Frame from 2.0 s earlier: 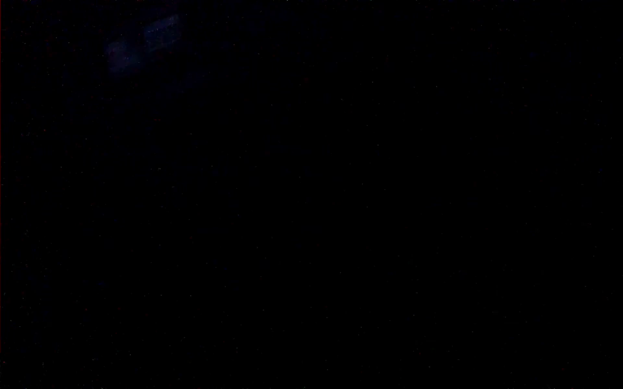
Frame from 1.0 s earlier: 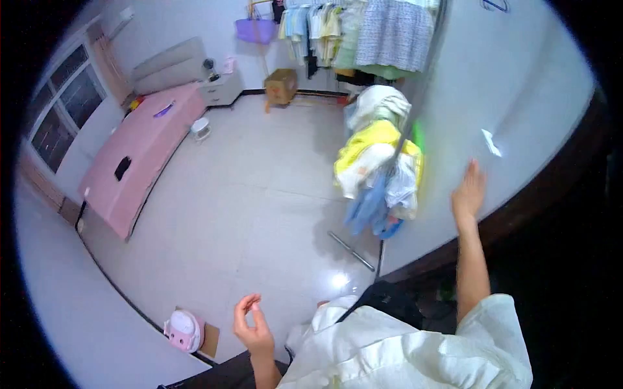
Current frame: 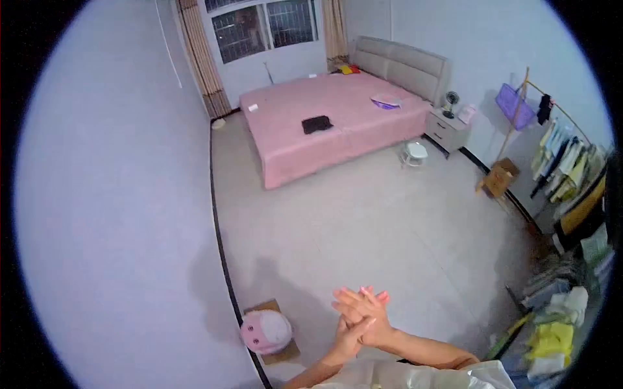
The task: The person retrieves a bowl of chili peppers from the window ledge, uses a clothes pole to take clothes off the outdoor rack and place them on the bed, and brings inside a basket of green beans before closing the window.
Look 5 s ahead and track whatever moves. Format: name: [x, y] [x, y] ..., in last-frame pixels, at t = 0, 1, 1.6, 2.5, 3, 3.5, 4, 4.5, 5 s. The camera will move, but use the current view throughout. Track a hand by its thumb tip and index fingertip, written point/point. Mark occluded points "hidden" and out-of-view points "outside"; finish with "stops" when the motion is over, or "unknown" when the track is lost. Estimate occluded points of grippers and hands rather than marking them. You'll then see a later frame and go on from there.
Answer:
white-framed sliding window pane: [238, 34] [238, 34] [238, 34] [238, 34] [238, 34] [238, 34] [238, 34] [199, 54] [200, 53]
left hand: [368, 320]/[357, 297] [151, 144]/[155, 146] [157, 109]/[158, 110] [171, 90]/[172, 91] [164, 94]/[165, 95] [176, 75]/[177, 75] [186, 68]/[185, 67] [187, 68]/[185, 66] [192, 65]/[191, 64]
right hand: [345, 323]/[337, 307] [156, 149]/[153, 149] [161, 114]/[156, 113] [167, 73]/[165, 75] [173, 64]/[171, 66] [175, 61]/[174, 62] [193, 62]/[192, 62] [201, 61]/[201, 61] [196, 60]/[197, 58]

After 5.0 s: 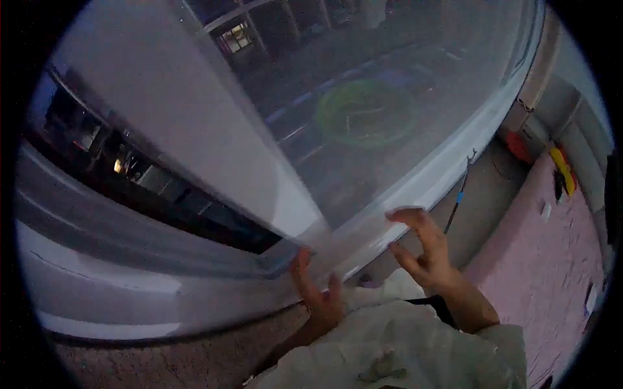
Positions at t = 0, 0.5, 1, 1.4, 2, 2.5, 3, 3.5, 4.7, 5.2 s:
white-framed sliding window pane: [360, 88] [483, 50] [491, 59] [502, 122] stops
teal bowl of red chili peppers: hidden [259, 204] [259, 204] [243, 232] [261, 223] [404, 236] [457, 301] [493, 305] [517, 299] [515, 298]
orange-red chili pepper: hidden hidden hidden hidden hidden hidden hidden hidden [481, 289] [499, 308]
handful of red chili peppers: hidden [259, 202] [259, 202] [243, 232] [263, 224] [400, 234] [453, 300] [501, 305] [535, 286] [524, 292]
left hand: [333, 274]/[307, 252] [436, 204]/[418, 164] [273, 259]/[279, 250] [255, 252]/[259, 246] [265, 262]/[261, 249] [364, 284]/[360, 261] [398, 326]/[403, 295] [442, 331]/[444, 301] [472, 323]/[471, 295] [464, 324]/[469, 294]
right hand: [394, 248]/[397, 215] [429, 120]/[463, 89] [464, 108]/[491, 90] [473, 119]/[500, 103] [396, 209]/[397, 177] [419, 258]/[441, 217] [449, 318]/[480, 297] [453, 330]/[468, 303] [501, 317]/[513, 299] [497, 327]/[507, 323]

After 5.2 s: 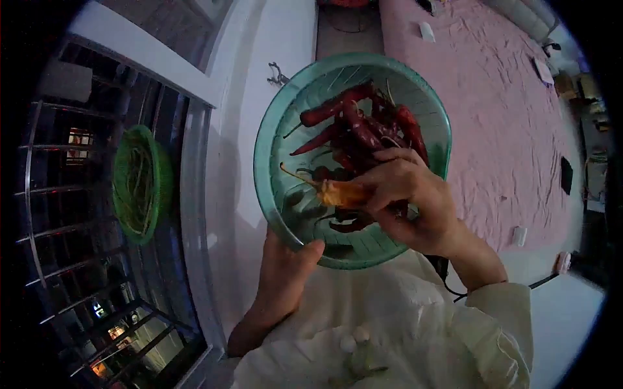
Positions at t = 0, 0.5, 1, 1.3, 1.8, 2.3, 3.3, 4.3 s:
teal bowl of red chili peppers: [352, 160] [356, 163] [366, 165] [372, 168] [375, 168] [379, 173] [392, 177] [394, 161]
orange-red chili pepper: [343, 194] [350, 180] [330, 205] [343, 204] [348, 217] [354, 230] [364, 231] hidden
handful of red chili peppers: [365, 136] [369, 138] [374, 148] [380, 153] [405, 160] [401, 172] [398, 165] [401, 166]
left hand: [319, 246]/[304, 199] [325, 241]/[308, 200] [327, 247]/[313, 205] [335, 242]/[324, 206] [336, 240]/[328, 203] [339, 252]/[329, 210] [355, 252]/[347, 212] [358, 230]/[347, 191]
right hand: [376, 214]/[375, 206] [378, 212]/[379, 191] [382, 213]/[361, 173] [383, 200]/[367, 168] [409, 189]/[406, 132] [426, 145]/[409, 110] [407, 228]/[397, 206] [481, 174]/[494, 151]

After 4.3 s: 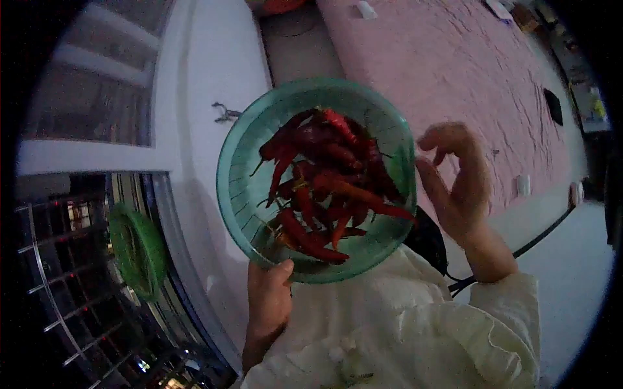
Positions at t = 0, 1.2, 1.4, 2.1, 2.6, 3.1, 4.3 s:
teal bowl of red chili peppers: [316, 180] [419, 199] [415, 197] hidden hidden hidden [246, 255]
green plastic basket: [137, 251] [137, 251] [137, 251] [115, 268] [118, 268] [117, 278] [156, 206]
bunch of long green beans: [132, 252] hidden hidden [114, 267] [116, 269] [117, 278] [152, 205]
handful of red chili peppers: [326, 183] [419, 200] [413, 197] hidden hidden hidden hidden
left hand: [288, 266]/[278, 226] [225, 235]/[232, 235] [214, 217]/[219, 216] [128, 297]/[132, 295] [126, 292]/[126, 285] [138, 318]/[132, 311] [157, 293]/[142, 250]
right hand: [412, 170]/[419, 137] [432, 205]/[434, 199] [429, 180]/[428, 173] [355, 94]/[348, 92] [295, 99]/[295, 99] [277, 112]/[274, 109] [183, 255]/[184, 212]

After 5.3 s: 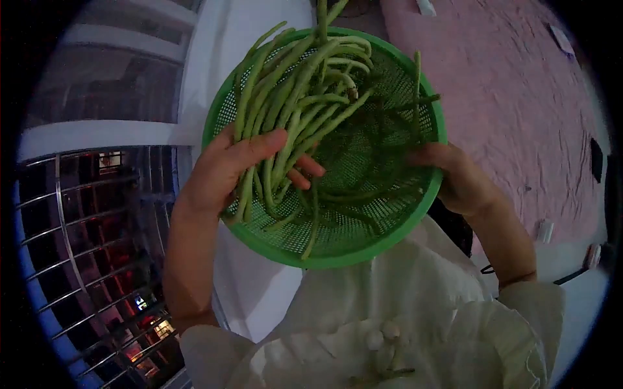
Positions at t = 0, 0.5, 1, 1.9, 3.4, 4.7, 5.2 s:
white-framed sliding window pane: [112, 68] [112, 68] [112, 68] [112, 68] [99, 35] hidden hidden
green plastic basket: [324, 148] [313, 155] [230, 187] [161, 194] [187, 217] stops
bunch of long green beans: [287, 117] [316, 140] [227, 180] [155, 196] [183, 242] stops
metal clothes pole with blue grips: hidden hidden hidden hidden [365, 125] [127, 215] [83, 231]
left hand: [282, 133]/[305, 123] [333, 230]/[317, 173] [205, 253]/[208, 233] [167, 232]/[167, 225] [231, 139]/[188, 144] [125, 385]/[114, 381] outside/[117, 371]
right hand: [413, 156]/[391, 144] [403, 168]/[381, 152] [294, 190]/[291, 172] [235, 153]/[243, 141] [356, 108]/[356, 105] [340, 231]/[333, 221] [330, 283]/[324, 277]

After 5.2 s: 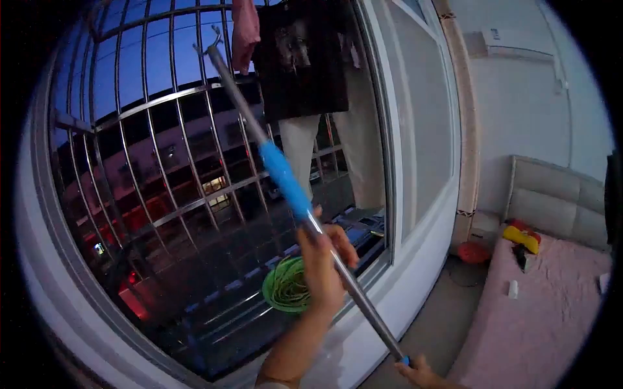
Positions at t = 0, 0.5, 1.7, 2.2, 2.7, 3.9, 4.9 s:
metal clothes pole with blue grips: [290, 190] [256, 88] [219, 66] [227, 73] [329, 168] [545, 350] [544, 328]
pink shorts on a hanger: [244, 34] [244, 34] [244, 34] [258, 14] [241, 127] [534, 331] [534, 331]
left hand: [316, 234]/[324, 212] [290, 320]/[292, 300] [247, 330]/[254, 318] [253, 324]/[249, 309] [238, 238]/[212, 226] [490, 342]/[489, 347] [417, 291]/[418, 297]
right hand: [402, 366]/[395, 366] [323, 277]/[338, 234] [251, 157]/[269, 126] [256, 168]/[272, 133] [388, 367]/[400, 333] unknown

